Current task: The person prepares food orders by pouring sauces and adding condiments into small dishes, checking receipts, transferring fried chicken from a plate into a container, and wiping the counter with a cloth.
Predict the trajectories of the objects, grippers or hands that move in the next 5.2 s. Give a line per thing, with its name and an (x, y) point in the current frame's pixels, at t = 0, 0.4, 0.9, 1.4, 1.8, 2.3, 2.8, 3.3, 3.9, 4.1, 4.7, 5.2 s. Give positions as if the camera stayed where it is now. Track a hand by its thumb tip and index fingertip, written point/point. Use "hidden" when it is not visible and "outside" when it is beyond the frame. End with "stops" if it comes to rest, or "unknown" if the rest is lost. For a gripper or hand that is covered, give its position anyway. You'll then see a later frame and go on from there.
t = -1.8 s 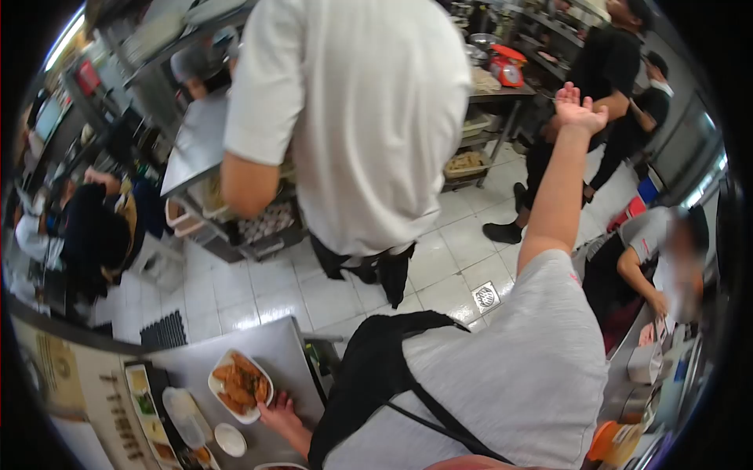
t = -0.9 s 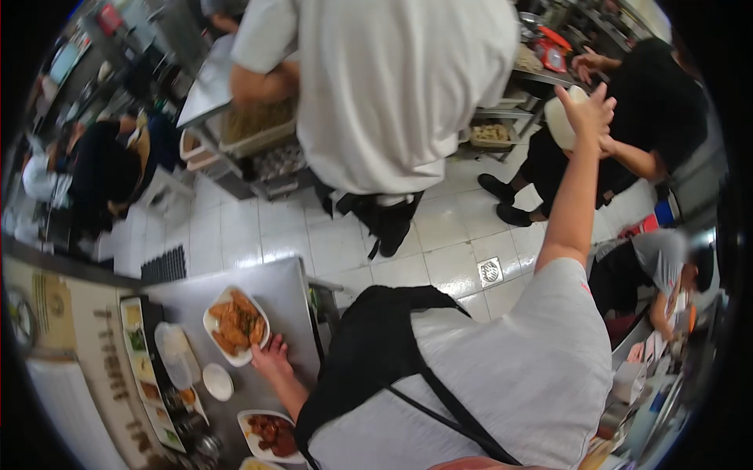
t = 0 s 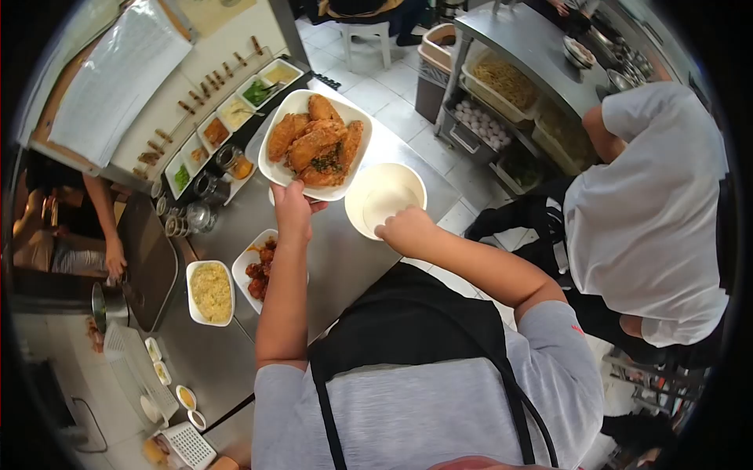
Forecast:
white square plate for fried chicken: (314, 145) (322, 143) (312, 149) (305, 157) (308, 129) (294, 158) (192, 189) (131, 243) (126, 248) stops
round white paper tub: (385, 201) (338, 202) (338, 202) (338, 202) (338, 202) (338, 202) (338, 202) (338, 202) (338, 202) (338, 202) (338, 202) (323, 200)
golden fried chicken pieces: (315, 143) (325, 143) (321, 156) (332, 198) (328, 204) (328, 204) (328, 204) (328, 204) (328, 204) (328, 204) (328, 204) (320, 203)
left hand: (301, 180)/(288, 165) (305, 180)/(293, 160) (253, 168)/(271, 150) (262, 185)/(260, 169) (287, 199)/(270, 194) (289, 206)/(271, 200) (190, 231)/(198, 216) (137, 258)/(139, 251) (134, 260)/(137, 269) (155, 270)/(141, 271) (153, 310)/(153, 310) (279, 469)/outside
right hand: (395, 245)/(391, 235) (366, 96)/(363, 106) (345, 117)/(339, 116) (340, 130)/(333, 117) (345, 109)/(341, 97) (322, 122)/(316, 113) (247, 136)/(247, 123) (352, 112)/(358, 92) (325, 153)/(331, 137) (345, 172)/(352, 159) (360, 208)/(358, 187) (352, 193)/(338, 184)

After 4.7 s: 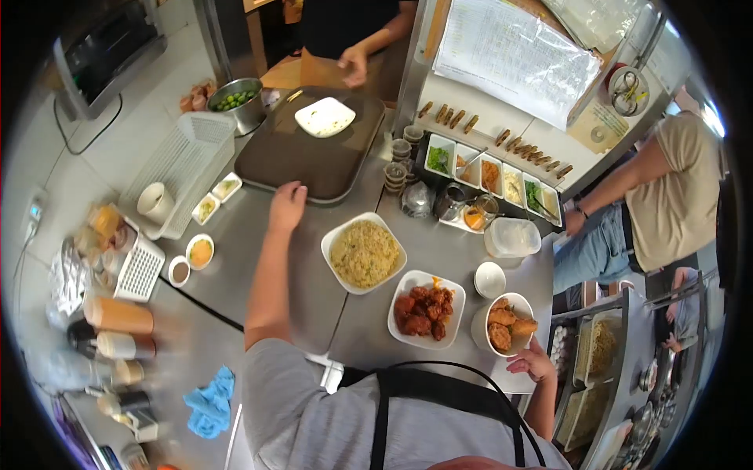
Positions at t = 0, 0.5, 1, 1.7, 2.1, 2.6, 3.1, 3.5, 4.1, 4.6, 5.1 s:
round white paper tub: (507, 324) (514, 322) (329, 393) (203, 386) stops
golden fried chicken pieces: (509, 324) (513, 323) (327, 395) (202, 387) stops
blue cleaning cloth: (211, 403) (211, 403) (211, 403) (211, 403) (211, 403) (211, 403) (197, 431) (257, 415) (502, 362) (486, 323) (435, 304)
white square plate of red glazed chicken: (426, 309) (426, 309) (426, 309) (426, 309) (426, 309) (426, 309) (426, 309) (426, 309) (426, 309) (398, 332) (351, 343)
left hand: (302, 188)/(297, 184) (207, 406)/(194, 399) (229, 395)/(210, 383) (193, 414)/(181, 398) (178, 399)/(166, 390) (242, 375)/(234, 361) (199, 433)/(181, 432) (277, 414)/(266, 406) (384, 327)/(377, 322) (357, 330)/(358, 337) (308, 340)/(308, 352)
right hand: (520, 350)/(523, 333) (531, 340)/(525, 322) (365, 388)/(347, 364) (221, 385)/(218, 367) (384, 405)/(373, 395) (545, 263)/(554, 243) (516, 243)/(511, 228) (402, 363)/(392, 351) (524, 369)/(520, 364) (485, 311)/(491, 307) (429, 310)/(432, 300)

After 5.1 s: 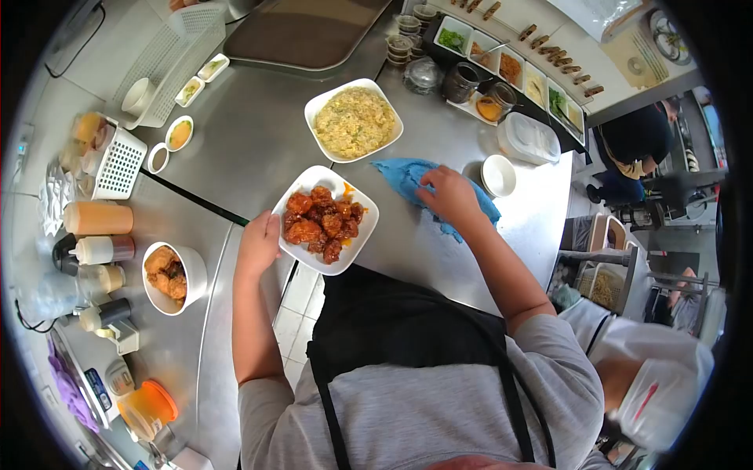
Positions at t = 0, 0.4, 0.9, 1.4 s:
blue cleaning cloth: (433, 193) (432, 193) (397, 198) (396, 200)
white square plate of red glazed chicken: (325, 220) (311, 217) (300, 212) (298, 211)
left hand: (276, 216)/(277, 231) (264, 212)/(267, 227) (259, 201)/(259, 215) (259, 196)/(259, 207)
right hand: (424, 193)/(428, 182) (448, 201)/(447, 195) (370, 181)/(364, 178) (345, 192)/(338, 191)

